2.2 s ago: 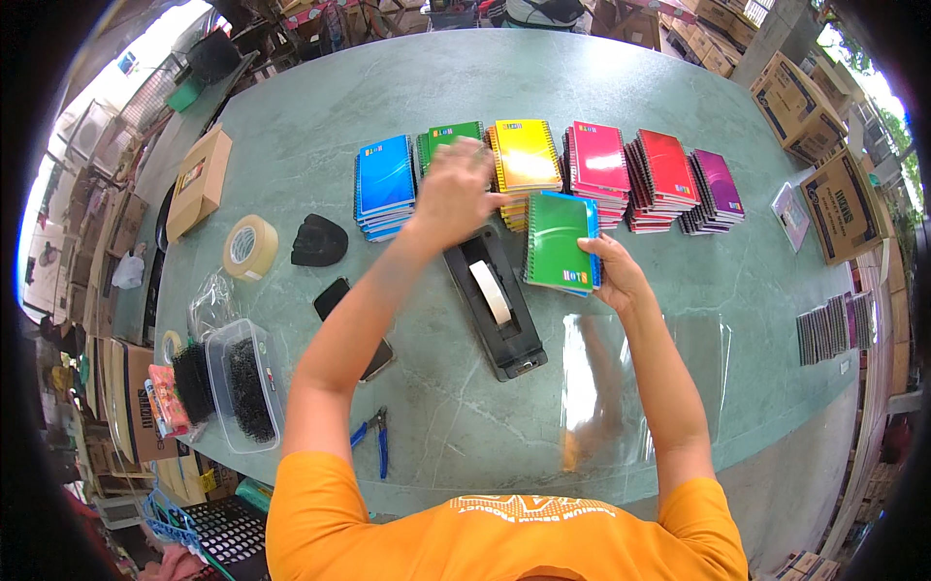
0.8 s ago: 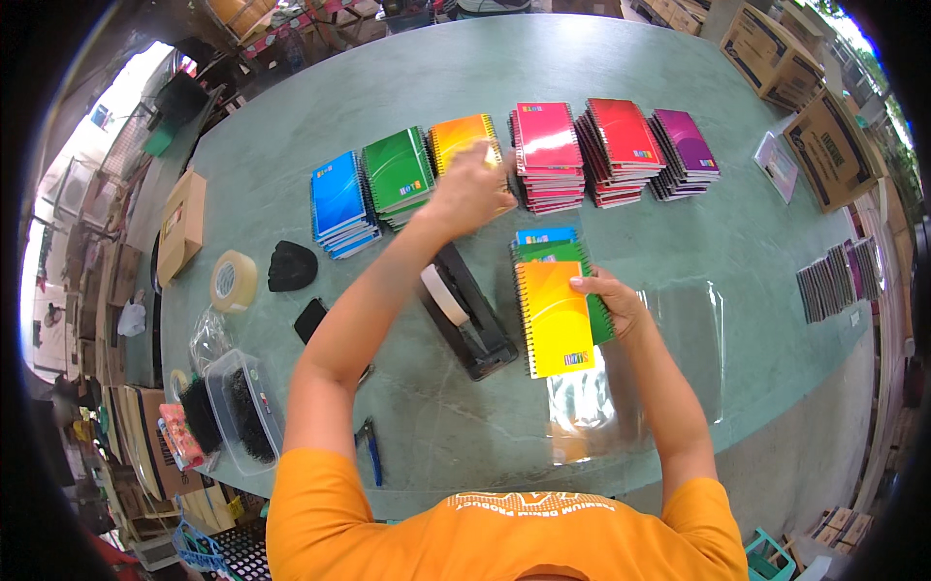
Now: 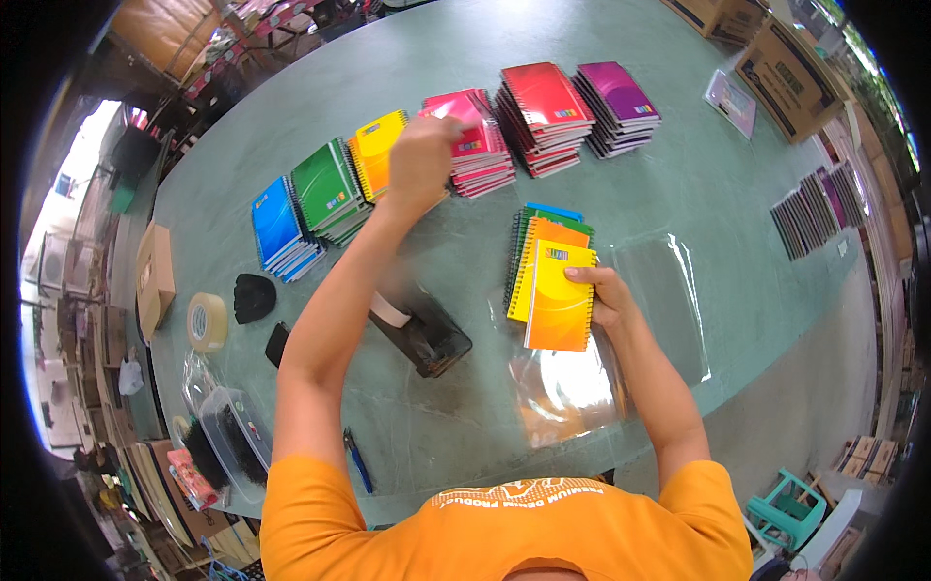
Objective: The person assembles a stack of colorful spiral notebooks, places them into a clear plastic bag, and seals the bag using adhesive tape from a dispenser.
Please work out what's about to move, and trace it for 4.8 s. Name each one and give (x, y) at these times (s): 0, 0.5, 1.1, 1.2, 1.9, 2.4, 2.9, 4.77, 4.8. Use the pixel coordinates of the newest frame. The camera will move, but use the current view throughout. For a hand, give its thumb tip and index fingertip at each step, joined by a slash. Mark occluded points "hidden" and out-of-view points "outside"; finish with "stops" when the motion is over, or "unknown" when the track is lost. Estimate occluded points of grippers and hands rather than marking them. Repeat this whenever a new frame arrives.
stack of colorful spiral notebooks: (554, 283) (580, 292) (632, 289) (638, 284) (659, 265) (676, 238) (686, 247) (599, 327) (599, 328)
left hand: (450, 151)/(460, 136) (547, 125)/(554, 112) (627, 211)/(645, 216) (644, 202)/(641, 206) (622, 131)/(605, 109) (674, 166)/(657, 145) (683, 311)/(710, 270) (631, 370)/(592, 335) (632, 370)/(591, 336)
right hand: (575, 268)/(546, 257) (595, 267)/(574, 266) (665, 240)/(629, 246) (673, 229)/(635, 238) (683, 249)/(655, 245) (690, 205)/(665, 209) (707, 221)/(674, 224) (612, 340)/(622, 335) (613, 341)/(622, 337)

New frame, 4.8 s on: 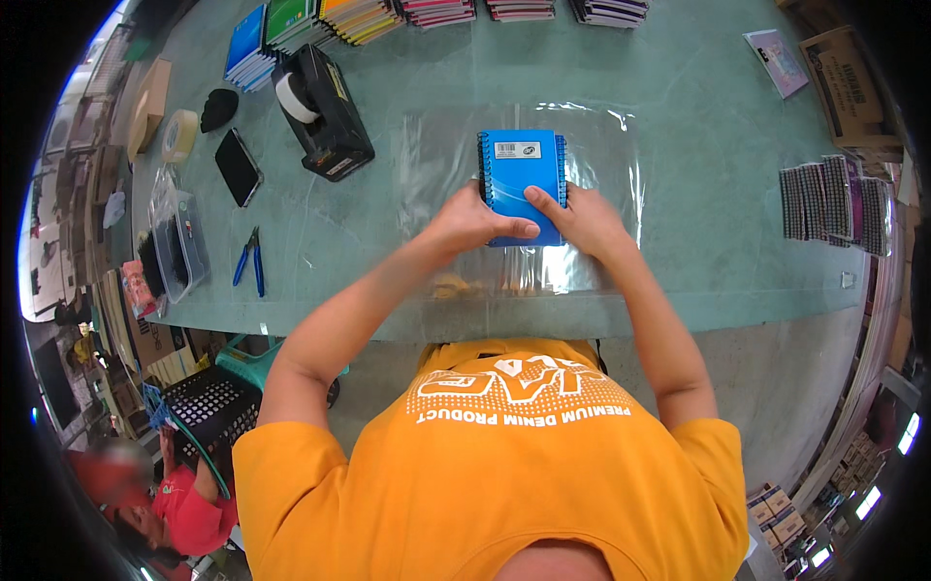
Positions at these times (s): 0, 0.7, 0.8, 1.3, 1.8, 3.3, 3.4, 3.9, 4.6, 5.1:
clear plastic wrapping bag: (521, 200) (521, 200) (521, 200) (521, 200) (560, 200) (542, 194) (540, 194) stops
left hand: (535, 234)/(511, 189) (504, 194)/(483, 178) (468, 195)/(455, 181) (609, 266)/(596, 263) (570, 283)/(577, 266) (542, 90)/(551, 69) (547, 103)/(561, 85) (463, 137)/(468, 125) (494, 92)/(512, 64) (503, 120)/(508, 126)
right hand: (524, 195)/(552, 208) (529, 190)/(557, 207) (541, 192)/(571, 212) outside (595, 195)/(592, 195) (518, 226)/(528, 208) (522, 230)/(526, 205) (528, 219)/(528, 189) (517, 218)/(520, 175) (519, 229)/(515, 179)

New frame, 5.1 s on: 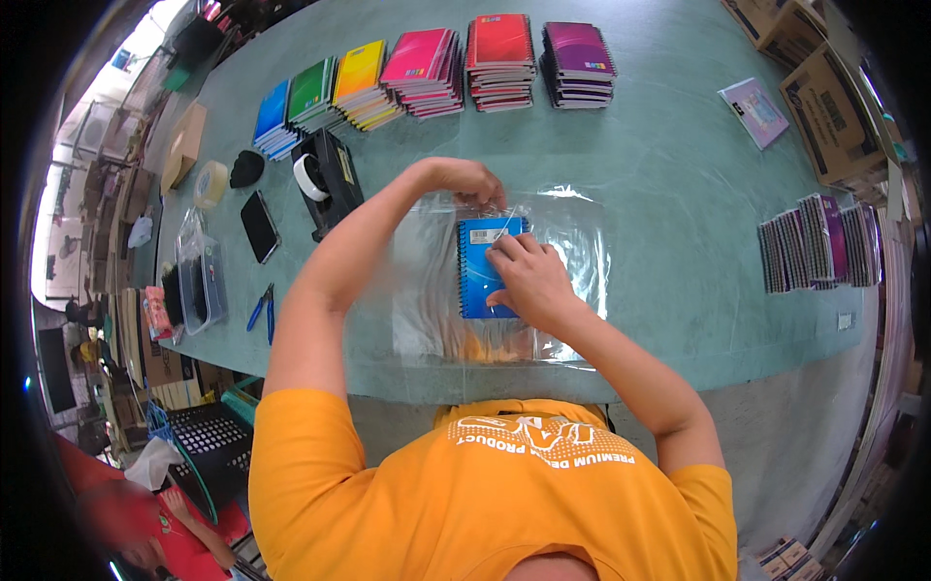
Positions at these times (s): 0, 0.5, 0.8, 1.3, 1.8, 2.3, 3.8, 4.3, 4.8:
clear plastic wrapping bag: (509, 273) (492, 281) (496, 284) (514, 272) (522, 273) (500, 267) stops
left hand: (487, 204)/(494, 210) (439, 243)/(434, 243) (461, 275)/(454, 289) (507, 276)/(496, 270) (513, 278)/(499, 271) (321, 210)/(323, 221) (474, 292)/(456, 210) (432, 287)/(420, 252) (478, 286)/(483, 269)
right hand: (494, 304)/(492, 259) (496, 299)/(494, 251) (498, 297)/(493, 238) (502, 295)/(493, 228) (530, 267)/(487, 229) (517, 260)/(519, 248) (530, 297)/(544, 222) (580, 289)/(587, 272) (523, 295)/(506, 261)

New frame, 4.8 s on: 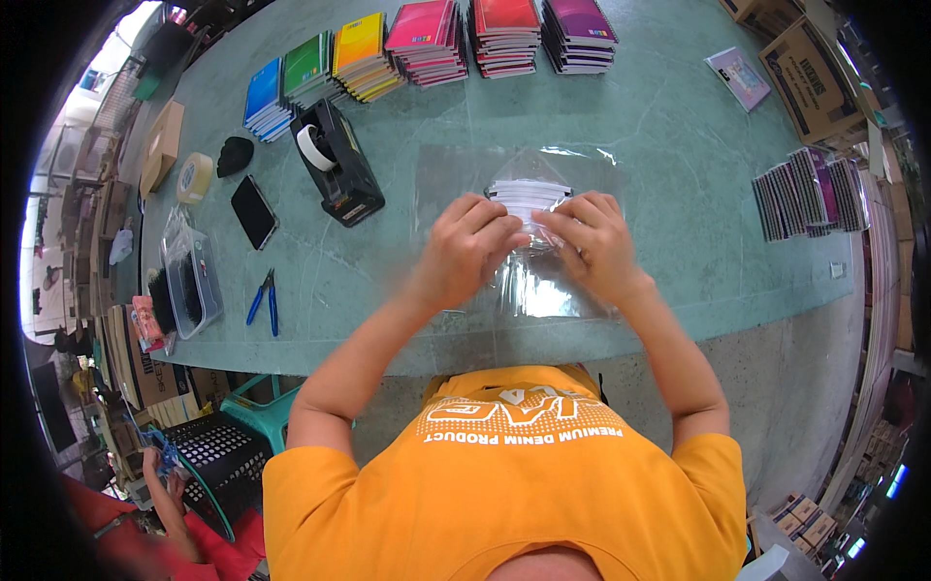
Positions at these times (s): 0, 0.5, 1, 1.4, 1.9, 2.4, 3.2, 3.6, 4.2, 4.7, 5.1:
stack of colorful spiral notebooks: (528, 208) (527, 205) (531, 218) (528, 218) (513, 219) (524, 221) (519, 203) (506, 224) (512, 222) (502, 214) (506, 215)
clear plastic wrapping bag: (528, 218) (527, 205) (531, 223) (529, 224) (516, 228) (527, 230) (507, 206) (506, 221) (511, 222) (502, 214) (506, 211)
left hand: (509, 241)/(516, 222) (511, 214)/(512, 180) (504, 255)/(515, 225) (322, 178)/(327, 191) (329, 237)/(326, 243) (519, 223)/(510, 249) (518, 264)/(500, 227) (485, 179)/(490, 173) (474, 259)/(509, 190) (475, 270)/(492, 253) (465, 265)/(491, 231)
right hand: (552, 249)/(537, 213) (541, 214)/(533, 186) (549, 257)/(531, 232) (551, 247)/(530, 226) (552, 244)/(528, 223) (547, 248)/(536, 212) (557, 226)/(542, 141) (507, 199)/(503, 179) (526, 261)/(541, 219) (531, 248)/(523, 218) (525, 256)/(526, 223)

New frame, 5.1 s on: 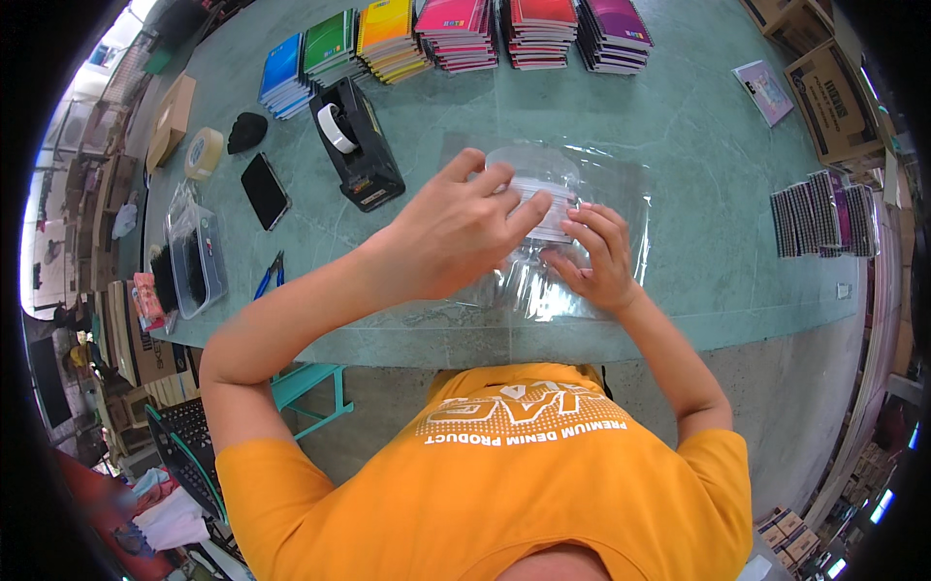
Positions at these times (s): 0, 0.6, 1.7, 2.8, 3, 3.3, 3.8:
stack of colorful spiral notebooks: (538, 212) (539, 204) (527, 215) (535, 203) (532, 215) (521, 221) (505, 217)
clear plastic wrapping bag: (538, 208) (539, 207) (527, 219) (535, 194) (532, 211) (521, 221) (505, 217)
left hand: (494, 261)/(524, 228) (506, 240)/(534, 233) (502, 191)/(514, 146) (516, 200)/(518, 175) (515, 223)/(522, 198) (505, 251)/(518, 228) (372, 175)/(362, 174)
right hand: (550, 254)/(556, 222) (555, 246)/(541, 221) (549, 251)/(536, 231) (543, 206)/(540, 180) (542, 215)/(532, 193) (548, 237)/(528, 203) (546, 232)/(517, 199)

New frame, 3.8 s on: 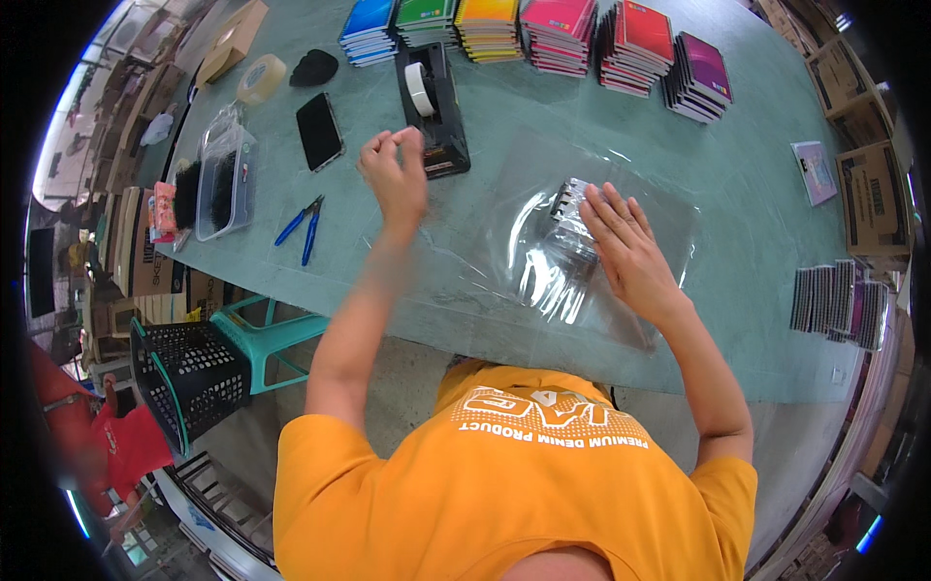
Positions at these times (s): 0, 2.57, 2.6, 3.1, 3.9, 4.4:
stack of colorful spiral notebooks: (585, 222) (860, 302) (857, 286) (867, 326) (870, 315) (870, 315)
clear plastic wrapping bag: (585, 222) (860, 302) (857, 286) (867, 326) (870, 315) (870, 315)
left hand: (440, 146)/(428, 141) (858, 234)/(858, 210) (855, 221)/(850, 201) (861, 255)/(848, 280) (487, 465)/(488, 456) (366, 244)/(366, 242)

